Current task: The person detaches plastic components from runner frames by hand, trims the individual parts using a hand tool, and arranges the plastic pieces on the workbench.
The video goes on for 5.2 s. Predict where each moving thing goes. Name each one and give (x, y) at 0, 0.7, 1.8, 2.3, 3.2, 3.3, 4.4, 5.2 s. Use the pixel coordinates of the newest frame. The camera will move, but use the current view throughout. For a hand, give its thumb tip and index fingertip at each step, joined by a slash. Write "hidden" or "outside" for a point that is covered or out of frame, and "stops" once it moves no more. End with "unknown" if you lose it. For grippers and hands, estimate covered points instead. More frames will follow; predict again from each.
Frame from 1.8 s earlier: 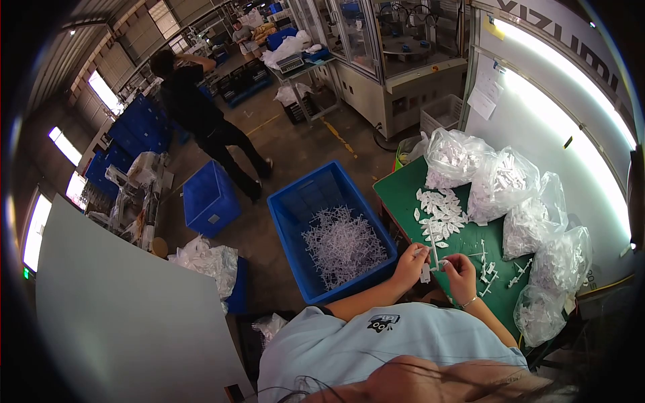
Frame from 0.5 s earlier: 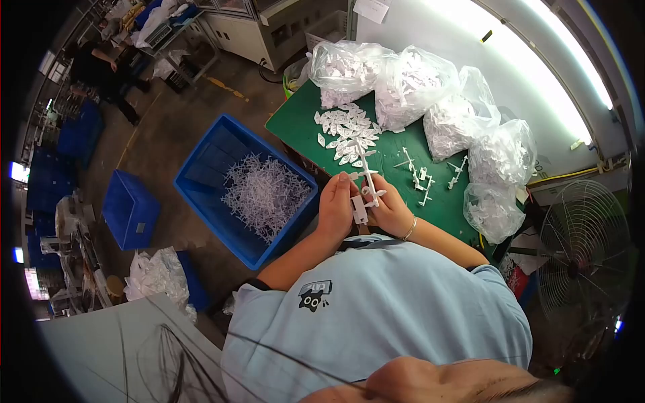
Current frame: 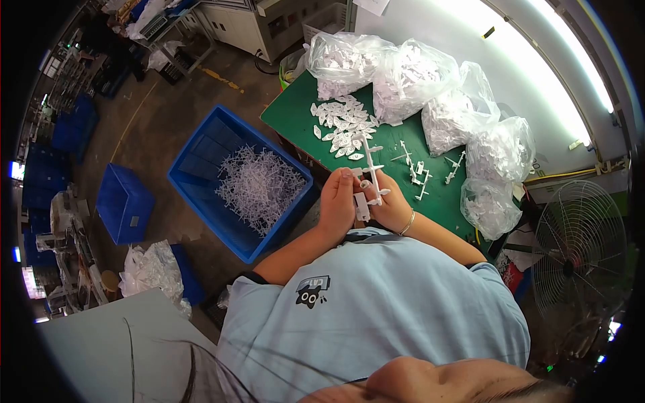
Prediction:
white plastic runner frame: (372, 171) (382, 179) (313, 178) (234, 189) (233, 177) (235, 175) (224, 179) hidden
rectangular white plastic part: (362, 207) (365, 214) (314, 214) (244, 217) (239, 202) (240, 202) (226, 202) (267, 201)
left hand: (345, 170)/(356, 184) (358, 175)/(365, 192) (295, 184)/(309, 190) (223, 200)/(233, 200) (221, 184)/(230, 192) (223, 183)/(231, 192) (213, 189)/(219, 195) (257, 172)/(269, 174)
right hand: (362, 183)/(360, 179) (366, 184)/(368, 181) (302, 187)/(306, 194) (227, 198)/(234, 210) (242, 206)/(253, 203) (241, 208)/(252, 204) (225, 209)/(239, 211) (260, 178)/(267, 179)

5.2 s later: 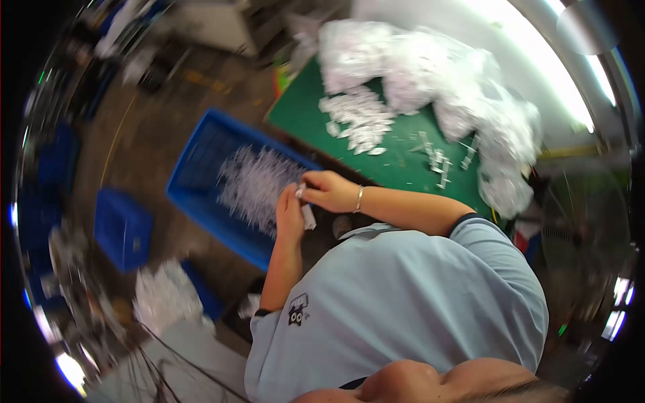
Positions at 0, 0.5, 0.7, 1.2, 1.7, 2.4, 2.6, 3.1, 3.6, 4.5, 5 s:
white plastic runner frame: (443, 172) (443, 172) (443, 172) (443, 172) (443, 172) (443, 172) (444, 170) (474, 171) (494, 194) (460, 207) (452, 209)
rectangular white plastic part: (307, 217) (440, 191) (477, 195) hidden hidden hidden hidden hidden hidden hidden hidden
rectangular white plastic part: (439, 156) (439, 156) (439, 156) (439, 156) (439, 156) (439, 156) (439, 156) (472, 151) (485, 167) (440, 173) (431, 172)
black-handled trimming knife: hidden hidden hidden hidden (530, 182) (561, 139) (562, 164) hidden hidden hidden hidden
left hand: (291, 186)/(304, 185) (443, 167)/(448, 182) (485, 182)/(485, 188) (549, 149)/(543, 140) (469, 196)/(467, 195) (441, 187)/(434, 187) (452, 180)/(443, 177) (479, 182)/(476, 184) (486, 169)/(484, 169) (455, 176)/(459, 185) (446, 176)/(452, 186)
right hand: (300, 194)/(307, 193) (498, 196)/(495, 200) (513, 199)/(509, 201) (515, 224)/(511, 226) (539, 162)/(535, 165) (559, 136)/(557, 137) (558, 158)/(555, 160) (517, 194)/(513, 195) (504, 182)/(501, 182) (457, 195)/(458, 178) (447, 192)/(449, 191)

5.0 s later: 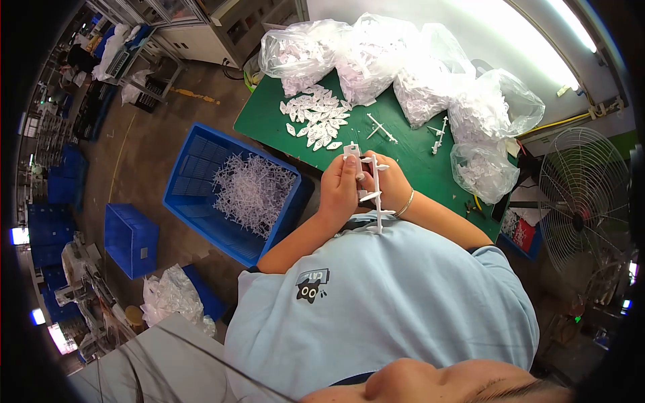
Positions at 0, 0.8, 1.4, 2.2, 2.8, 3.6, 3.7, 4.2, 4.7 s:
white plastic runner frame: (377, 193) (391, 189) (384, 186) (377, 186) (369, 189) (223, 213) (218, 215) hidden hidden
rectangular white plastic part: (352, 156) (369, 150) (365, 148) (359, 151) (353, 158) (220, 214) (215, 216) (241, 193) (394, 152)
left hand: (350, 158)/(364, 168) (369, 151)/(379, 161) (364, 147)/(376, 159) (358, 156)/(358, 169) (352, 164)/(352, 174) (217, 213)/(229, 217) (211, 216)/(223, 220) (237, 196)/(247, 201) (386, 152)/(391, 164)
right hand: (355, 174)/(365, 173) (370, 164)/(368, 170) (372, 169)/(368, 174) (363, 193)/(363, 195) (356, 196)/(358, 200) (227, 226)/(238, 229) (219, 224)/(231, 230) (242, 198)/(248, 197) (403, 154)/(404, 156)

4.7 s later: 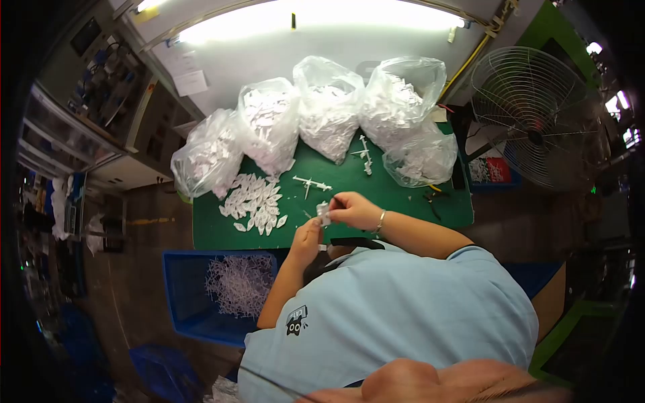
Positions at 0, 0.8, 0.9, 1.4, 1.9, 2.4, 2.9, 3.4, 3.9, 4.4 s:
white plastic runner frame: (365, 153) (365, 153) (365, 153) (366, 158) (367, 171) (362, 174) (343, 216) (340, 234) stops
rectangular white plastic part: (368, 168) (368, 168) (369, 168) (375, 167) (376, 178) (378, 193) (342, 249) (336, 269) (339, 265) (340, 265)
black-handled trimming knife: hidden (462, 151) (461, 158) (452, 195) hidden hidden hidden hidden hidden hidden
left hand: (315, 220)/(327, 224) (406, 162)/(404, 162) (390, 153)/(385, 155) (366, 158)/(363, 162) (368, 165)/(363, 174) (358, 181)/(362, 180) (322, 224)/(335, 225) (313, 245)/(331, 255) (316, 239)/(334, 249) (317, 238)/(335, 247)
right hand: (329, 214)/(332, 213) (457, 149)/(451, 153) (462, 155)/(456, 158) (442, 169)/(436, 176) (427, 188)/(423, 197) (405, 200)/(405, 210) (346, 235)/(342, 236) (327, 248)/(331, 250) (328, 245)/(334, 243) (329, 243)/(333, 249)

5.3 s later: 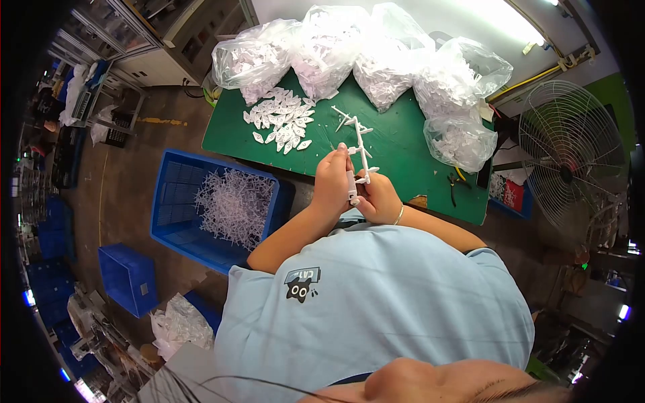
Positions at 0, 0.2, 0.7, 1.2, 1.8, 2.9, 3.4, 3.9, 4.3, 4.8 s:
white plastic runner frame: (362, 149) (363, 150) (360, 151) (251, 175) hidden hidden hidden hidden hidden hidden
rectangular white plastic part: (352, 185) (353, 185) (352, 184) (256, 200) (191, 228) (364, 187) hidden hidden hidden hidden
left hand: (339, 145)/(346, 165) (341, 146)/(347, 166) (340, 148)/(345, 164) (238, 180)/(246, 190) (180, 225)/(184, 228) (367, 176)/(370, 176) (490, 81)/(486, 77) (482, 101)/(481, 96) (395, 159)/(395, 158) (349, 201)/(349, 197)
right hand: (350, 202)/(357, 191) (351, 200)/(357, 190) (350, 196)/(354, 190) (258, 212)/(272, 206) (190, 239)/(204, 232) (468, 160)/(462, 159) (488, 209)/(482, 212) (490, 205)/(483, 208) (465, 192)/(460, 199) (408, 180)/(415, 184)

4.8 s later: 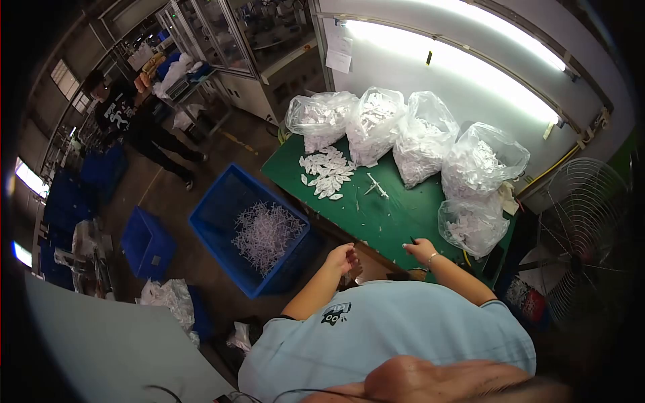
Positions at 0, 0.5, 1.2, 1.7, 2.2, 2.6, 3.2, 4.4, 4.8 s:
white plastic runner frame: (377, 185) (376, 185) (305, 228) (314, 211) (310, 218) (310, 215) (306, 207) (300, 216) (303, 217)
black-handled trimming knife: (413, 242) (375, 232) (308, 215) (318, 193) (314, 200) (312, 206) (308, 216) hidden hidden
left hand: (351, 246)/(352, 244) (297, 243)/(299, 241) (299, 215)/(302, 212) (294, 202)/(297, 204) (286, 192)/(292, 198) (283, 191)/(288, 199) (276, 187)/(282, 194) (279, 182)/(284, 191) (272, 184)/(281, 193)
right hand: (406, 244)/(411, 250) (374, 201)/(381, 197) (313, 217)/(317, 213) (313, 191)/(315, 193) (300, 199)/(304, 203) (297, 197)/(301, 200) (304, 186)/(299, 194) (277, 196)/(289, 196) (283, 196)/(290, 201)

